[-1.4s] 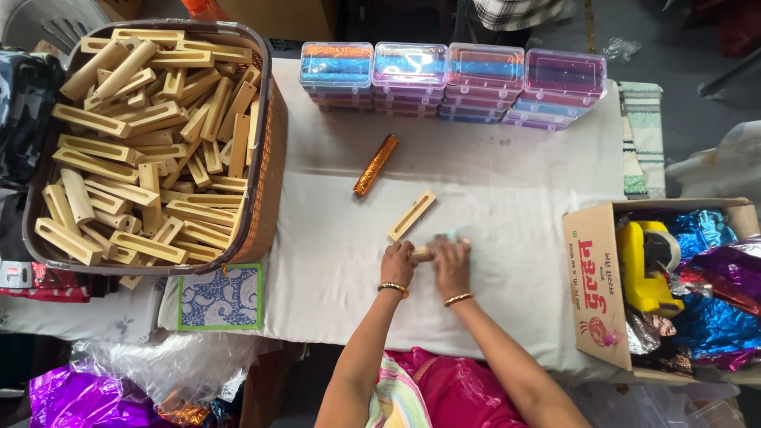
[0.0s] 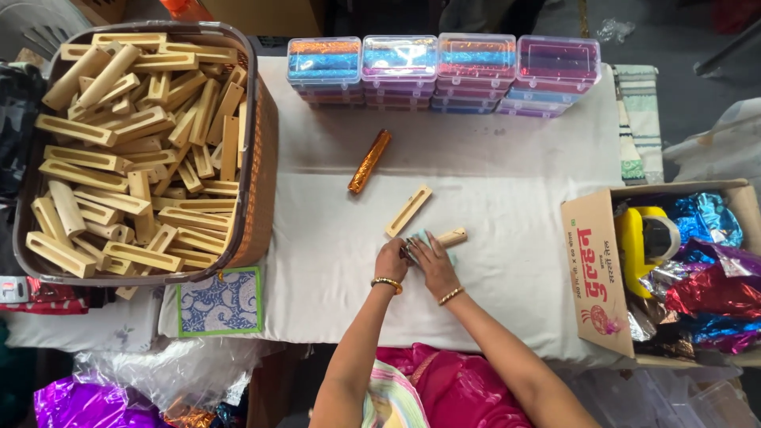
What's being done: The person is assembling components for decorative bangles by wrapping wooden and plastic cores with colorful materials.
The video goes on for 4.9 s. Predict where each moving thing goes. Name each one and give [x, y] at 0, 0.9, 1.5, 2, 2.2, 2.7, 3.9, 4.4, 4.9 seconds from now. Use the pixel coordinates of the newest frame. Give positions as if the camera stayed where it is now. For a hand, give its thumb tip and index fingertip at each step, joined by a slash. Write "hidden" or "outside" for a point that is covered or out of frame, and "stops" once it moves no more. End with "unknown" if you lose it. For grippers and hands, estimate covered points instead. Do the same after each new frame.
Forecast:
slotted wooden block: [439, 243] [428, 247] [427, 249] [435, 249] [431, 248] [433, 244] [429, 254] [426, 257] [440, 248]
light blue patterned rag: [423, 246] [460, 227] [460, 228] [475, 235] [479, 234] [420, 253] [454, 236] [440, 238] [431, 245]
right hand: [428, 260]/[413, 241] [462, 242]/[453, 225] [455, 245]/[450, 229] [471, 250]/[469, 231] [476, 242]/[477, 225] [424, 266]/[414, 259] [455, 254]/[443, 246] [441, 258]/[430, 244] [431, 259]/[417, 245]

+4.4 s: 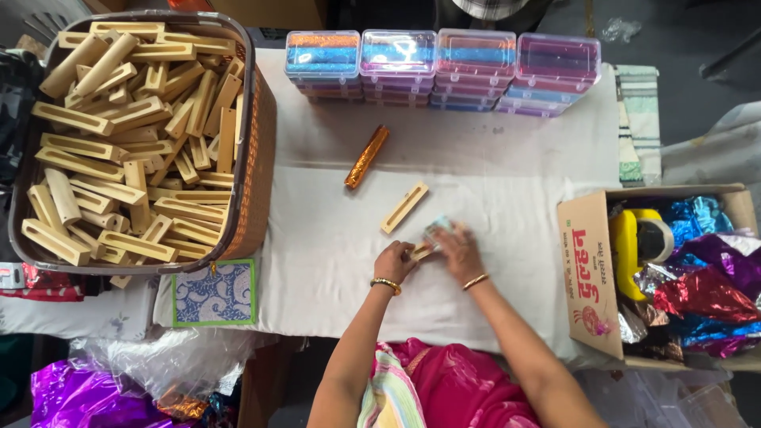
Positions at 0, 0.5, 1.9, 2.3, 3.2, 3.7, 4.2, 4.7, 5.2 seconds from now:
slotted wooden block: [426, 248] [441, 240] [429, 248] [430, 249] [450, 250] [423, 258] [433, 257] [413, 235] [419, 239]
light blue patterned rag: [440, 229] [431, 237] [456, 223] [460, 226] [420, 251] [439, 248] [466, 245] [420, 228] [443, 234]
left hand: [415, 262]/[412, 249] [415, 262]/[413, 250] [416, 263]/[410, 250] [415, 263]/[409, 251] [410, 263]/[407, 250] [409, 264]/[407, 254] [414, 266]/[408, 256] [424, 231]/[425, 227] [407, 242]/[409, 232]
right hand: [441, 250]/[430, 235] [431, 251]/[417, 236] [448, 234]/[444, 221] [456, 240]/[454, 221] [422, 258]/[412, 246] [435, 253]/[426, 248] [461, 251]/[458, 240] [426, 229]/[418, 214] [437, 239]/[433, 229]

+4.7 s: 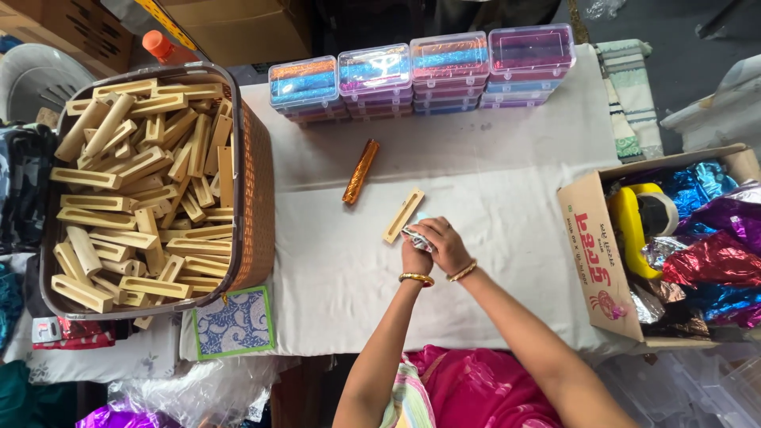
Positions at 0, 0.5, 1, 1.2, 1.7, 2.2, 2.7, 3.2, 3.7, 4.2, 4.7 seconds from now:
light blue patterned rag: [419, 235] [446, 237] [480, 225] [454, 228] [443, 239] stops
crumpled red foil: [710, 262] [710, 262] [710, 262] [710, 262] [710, 262] [668, 358] [644, 415] [593, 401] outside [677, 299] [670, 301]
left hand: [428, 238]/[428, 233] [411, 251]/[411, 241] [408, 252]/[396, 242] [405, 258]/[401, 242] [409, 261]/[406, 249] [402, 261]/[399, 248] stops
right hand: [425, 236]/[414, 222] [440, 244]/[435, 234] [482, 227]/[479, 214] [461, 230]/[458, 218] [452, 251]/[438, 237] [721, 334]/[731, 336] [571, 394]/[615, 383] [585, 415]/[600, 413] outside [680, 325]/[690, 307] [627, 311]/[627, 310]

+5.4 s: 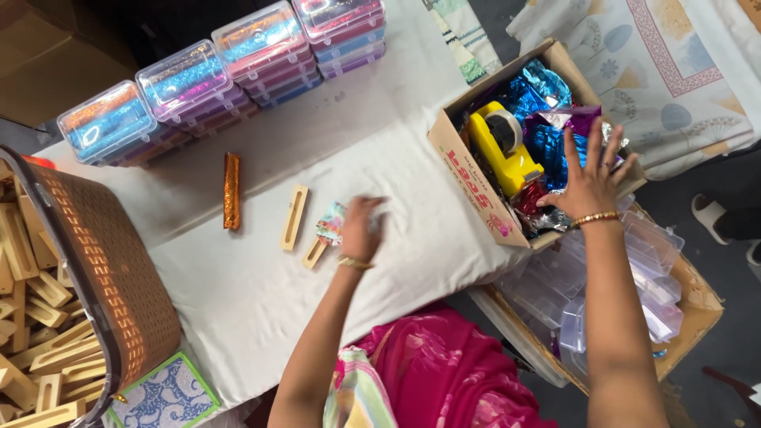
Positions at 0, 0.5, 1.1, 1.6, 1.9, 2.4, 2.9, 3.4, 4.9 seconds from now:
slotted wooden block: [319, 248] [319, 248] [319, 248] [319, 248] [319, 248] [319, 248] [319, 248] [325, 242] [334, 237]
light blue patterned rag: [339, 222] [339, 222] [339, 222] [339, 222] [339, 222] [339, 222] [339, 222] [343, 221] [336, 207]
yellow tape dispenser: [502, 147] [502, 147] [505, 145] [559, 136] [549, 146] [538, 151] [532, 141] stops
purple and blue foil sheets: [566, 139] [565, 138] [571, 142] [580, 146] [585, 148] [571, 140] [562, 141] stops
left hand: [385, 215]/[383, 200] [535, 176]/[545, 168] [504, 179]/[533, 141] [556, 164]/[605, 161] [567, 178]/[580, 179] [521, 189]/[570, 174] [292, 238]/[291, 230] [319, 264]/[314, 257] [321, 256]/[321, 254]
right hand: [537, 203]/[569, 125] [554, 172]/[589, 117] [554, 175]/[550, 148] [601, 145]/[600, 120] [594, 142]/[609, 121] [572, 157]/[580, 134] [370, 245]/[354, 226] [359, 223]/[339, 217] [351, 216]/[330, 206]

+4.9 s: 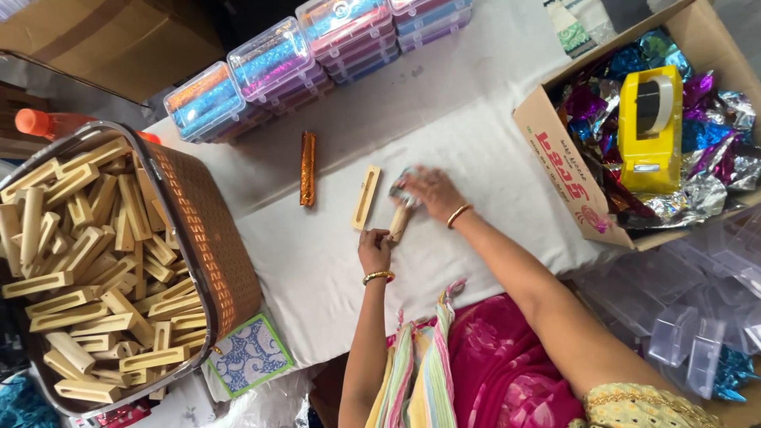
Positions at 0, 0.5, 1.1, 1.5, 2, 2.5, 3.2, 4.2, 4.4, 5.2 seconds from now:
slotted wooden block: [401, 218] [404, 204] [417, 209] [426, 213] [438, 218] [435, 214] [435, 215] [458, 156] stops
slotted wooden block: [366, 197] [366, 197] [366, 197] [366, 197] [366, 197] [366, 197] [366, 197] [401, 209] [394, 214] [398, 208]
light blue patterned rag: [405, 188] [396, 219] [426, 231] [406, 211] [413, 221] [430, 220] [427, 220] [441, 201] [405, 195] [387, 217]
left hand: [387, 236]/[387, 233] [392, 242]/[390, 237] [396, 241]/[404, 230] [389, 236]/[384, 208] [403, 233]/[405, 224] [407, 238]/[404, 232] [405, 239]/[403, 232] [384, 234]/[379, 223] [387, 236]/[379, 225] [382, 240]/[377, 234]
right hand: [419, 198]/[399, 186] [412, 221]/[391, 209] [437, 249]/[423, 228] [413, 217]/[403, 207] [417, 236]/[400, 218] [421, 239]/[409, 224] [425, 239]/[407, 226] [455, 209]/[438, 201] [416, 207]/[403, 202] [401, 226]/[381, 217]

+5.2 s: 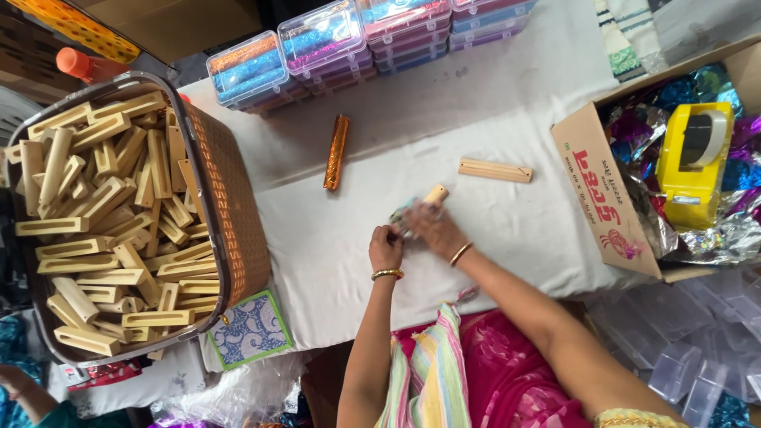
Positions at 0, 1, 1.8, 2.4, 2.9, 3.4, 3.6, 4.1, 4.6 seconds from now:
light blue patterned rag: [407, 216] [401, 200] [444, 191] [412, 204] [421, 202] [457, 180] [462, 182] [434, 198] [452, 187]
left hand: [399, 238]/[395, 232] [434, 245]/[428, 245] [396, 219]/[403, 205] [405, 232]/[399, 224] [409, 231]/[401, 223] [412, 229]/[405, 222] [396, 221]/[396, 216] [414, 243]/[404, 234] [416, 244]/[408, 235]
right hand: [421, 228]/[404, 215] [415, 211]/[397, 195] [448, 202]/[437, 192] [425, 215]/[407, 205] [430, 212]/[416, 200] [454, 203]/[450, 176] [468, 197]/[455, 179] [433, 212]/[424, 209] [461, 198]/[445, 190]

